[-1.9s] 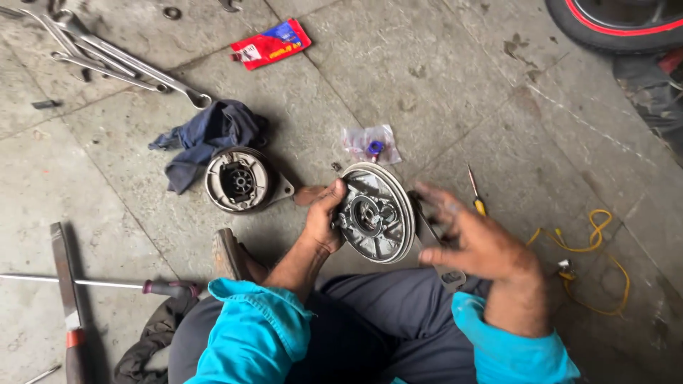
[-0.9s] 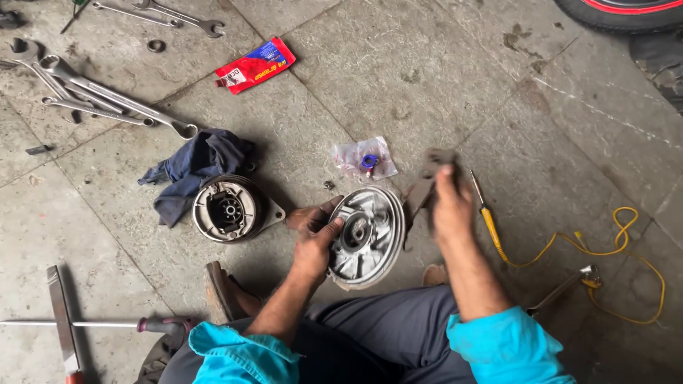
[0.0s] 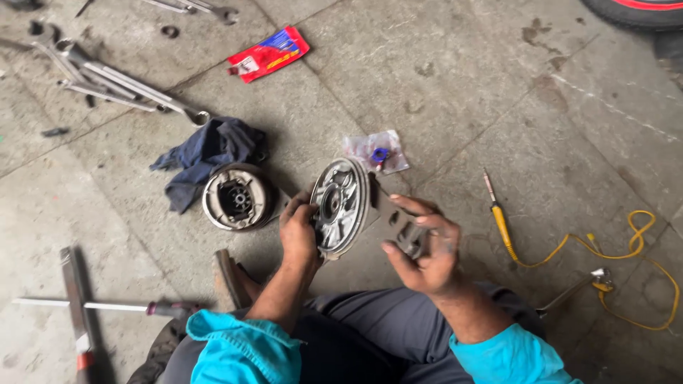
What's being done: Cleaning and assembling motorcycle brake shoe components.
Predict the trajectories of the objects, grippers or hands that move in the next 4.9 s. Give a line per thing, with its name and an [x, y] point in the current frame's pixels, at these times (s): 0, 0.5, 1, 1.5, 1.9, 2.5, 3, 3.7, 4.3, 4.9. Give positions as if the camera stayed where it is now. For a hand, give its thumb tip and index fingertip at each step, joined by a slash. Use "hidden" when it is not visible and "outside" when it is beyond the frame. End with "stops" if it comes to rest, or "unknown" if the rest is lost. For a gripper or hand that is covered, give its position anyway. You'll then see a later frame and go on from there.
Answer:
round silver brake backing plate with arm: [339, 207] [337, 201] [350, 194] [362, 213] [365, 209] [382, 202] [406, 196] [358, 179] [344, 210] [365, 222]
left hand: [312, 206]/[317, 189] [307, 207]/[312, 182] [322, 206]/[307, 178] [336, 198]/[332, 192] [339, 202]/[337, 204] [348, 206]/[347, 202] [368, 223]/[360, 189] [357, 202]/[336, 178] [335, 223]/[331, 199] [354, 238]/[363, 206]
right hand: [386, 243]/[420, 219] [460, 229]/[423, 179] [418, 197]/[396, 167] [407, 213]/[394, 185] [423, 172]/[398, 169] [446, 159]/[422, 149] [474, 154]/[444, 152] [407, 185]/[382, 185] [399, 174]/[401, 171] [383, 171]/[374, 167]

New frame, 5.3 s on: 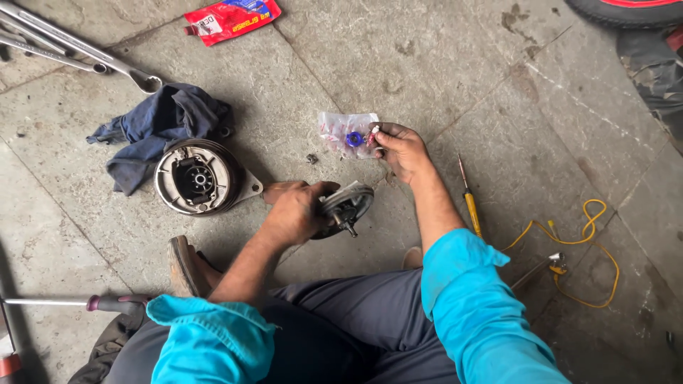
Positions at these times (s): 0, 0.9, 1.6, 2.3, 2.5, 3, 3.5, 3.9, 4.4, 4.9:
round silver brake backing plate with arm: [341, 210] [328, 229] [309, 239] [296, 245] [297, 249] [311, 248] [341, 230] [342, 229] [334, 229] [336, 231]
small red and white pinion gear: [372, 134] [341, 211] [287, 235] [321, 216] [313, 221] [291, 233] hidden hidden hidden hidden
left hand: [327, 223]/[335, 188] [305, 226]/[333, 184] [281, 224]/[293, 194] [299, 186]/[306, 190] [302, 185]/[304, 192] [316, 185]/[312, 182] [334, 185]/[338, 186] [334, 187]/[337, 183] [325, 181]/[326, 189] [329, 185]/[328, 193]
right hand: [380, 134]/[374, 130] [375, 185]/[371, 180] [332, 216]/[331, 207] [336, 210]/[334, 198] [335, 216]/[332, 203] [336, 213]/[332, 202] [355, 192]/[350, 185] stops

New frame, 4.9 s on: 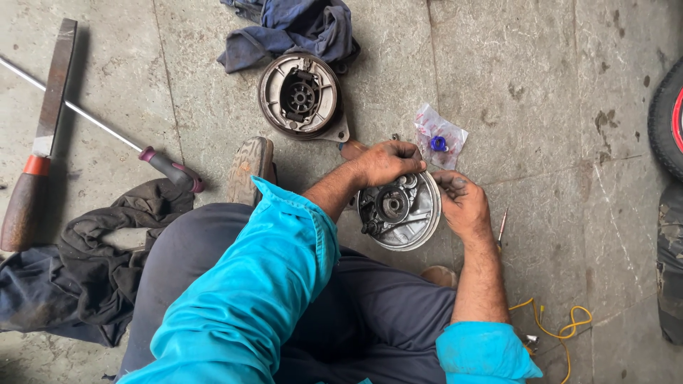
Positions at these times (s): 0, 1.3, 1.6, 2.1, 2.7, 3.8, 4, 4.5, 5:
round silver brake backing plate with arm: [399, 208] [398, 201] [396, 201] [393, 206] [386, 206] [386, 213] [382, 226] [371, 230] [371, 228]
small metal bushing: [447, 148] hidden hidden hidden hidden [426, 153] [431, 147] [456, 187] [383, 229]
left hand: [425, 166]/[414, 172] [423, 157]/[413, 165] [422, 159]/[415, 164] [422, 166]/[421, 160] [415, 164]/[415, 167] [420, 189]/[406, 198] [420, 205]/[401, 214] [411, 199]/[394, 211] [410, 201]/[394, 212]
right hand: [434, 187]/[432, 177] [456, 177]/[456, 144] [442, 189]/[440, 135] [426, 195]/[425, 136] [429, 178]/[432, 140] [421, 154]/[428, 147] [427, 147]/[434, 144] [456, 195]/[465, 186] [385, 237]/[395, 224]

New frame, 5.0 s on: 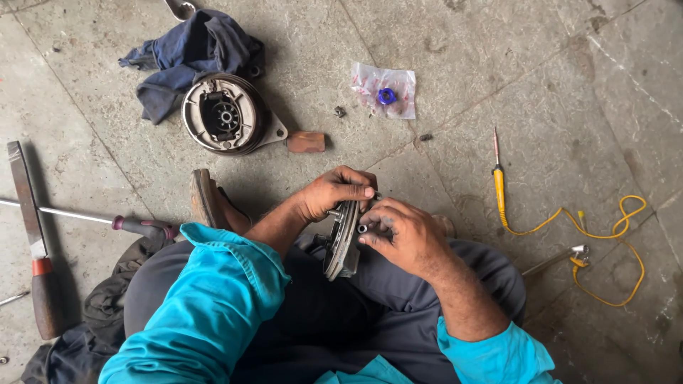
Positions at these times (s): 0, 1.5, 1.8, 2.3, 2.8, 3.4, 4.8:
round silver brake backing plate with arm: [344, 237] [351, 232] [367, 228] [411, 239] hidden hidden [364, 235]
long screwdriver with grey and magenta handle: [117, 222] [117, 222] [117, 222] [117, 222] [117, 222] [205, 216] [640, 106]
left hand: [373, 193]/[364, 209] [382, 189]/[377, 199] [402, 187]/[403, 191] [428, 186]/[425, 186] [395, 196]/[395, 191] [339, 246]/[343, 235] [390, 197]/[383, 202]
right hand: [362, 240]/[367, 222] [443, 169]/[453, 166] [454, 163]/[464, 158] [153, 232]/[124, 217] [123, 285]/[121, 279] [182, 205]/[179, 204] [522, 174]/[544, 141]

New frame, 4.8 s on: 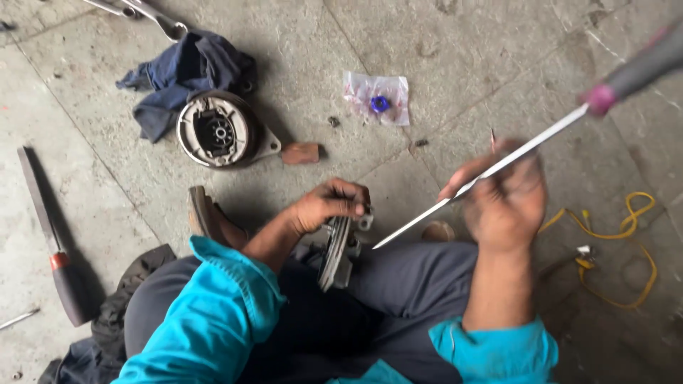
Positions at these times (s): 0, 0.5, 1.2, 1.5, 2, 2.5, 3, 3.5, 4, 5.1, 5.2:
long screwdriver with grey and magenta handle: [600, 99] [515, 173] [499, 185] [478, 212] [478, 207] [469, 205] [466, 208] [481, 227] [480, 240] [495, 224] [469, 217]
right hand: [486, 180]/[508, 142] [413, 210]/[423, 190] [402, 220]/[410, 199] [396, 233]/[398, 219] [401, 230]/[401, 218] [396, 233]/[397, 218] [396, 232]/[397, 218] [396, 242]/[401, 226] [397, 249]/[402, 235] [402, 239]/[407, 227] [393, 238]/[397, 226]

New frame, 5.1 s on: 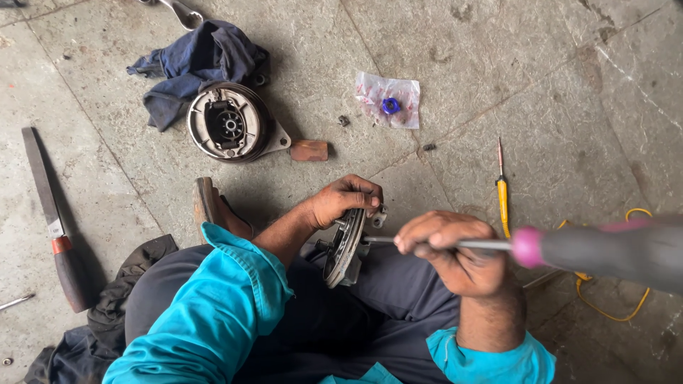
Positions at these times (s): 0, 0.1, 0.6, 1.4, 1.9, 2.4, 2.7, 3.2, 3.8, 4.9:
round silver brake backing plate with arm: [346, 246] [346, 248] [345, 246] [345, 246] [344, 245] [345, 253] [350, 258] [348, 217] [339, 191] [330, 205]
long screwdriver with grey and magenta handle: [526, 246] [498, 236] [513, 243] [497, 257] [501, 255] [462, 107] [374, 155] [371, 160] hidden [374, 160]
left hand: [377, 205]/[370, 215] [377, 204]/[370, 214] [377, 204]/[369, 215] [376, 203]/[368, 214] [375, 201]/[367, 212] [371, 213]/[368, 218] [379, 232]/[382, 208] [366, 169]/[359, 168] [342, 153]/[344, 146] [358, 164]/[346, 167]
right hand: [422, 250]/[430, 240] [412, 248]/[420, 238] [416, 248]/[423, 239] [412, 255]/[421, 245] [416, 255]/[424, 243] [465, 151]/[464, 146] [401, 166]/[408, 163] [392, 162]/[404, 173] [377, 170]/[380, 164] [337, 174]/[333, 164]

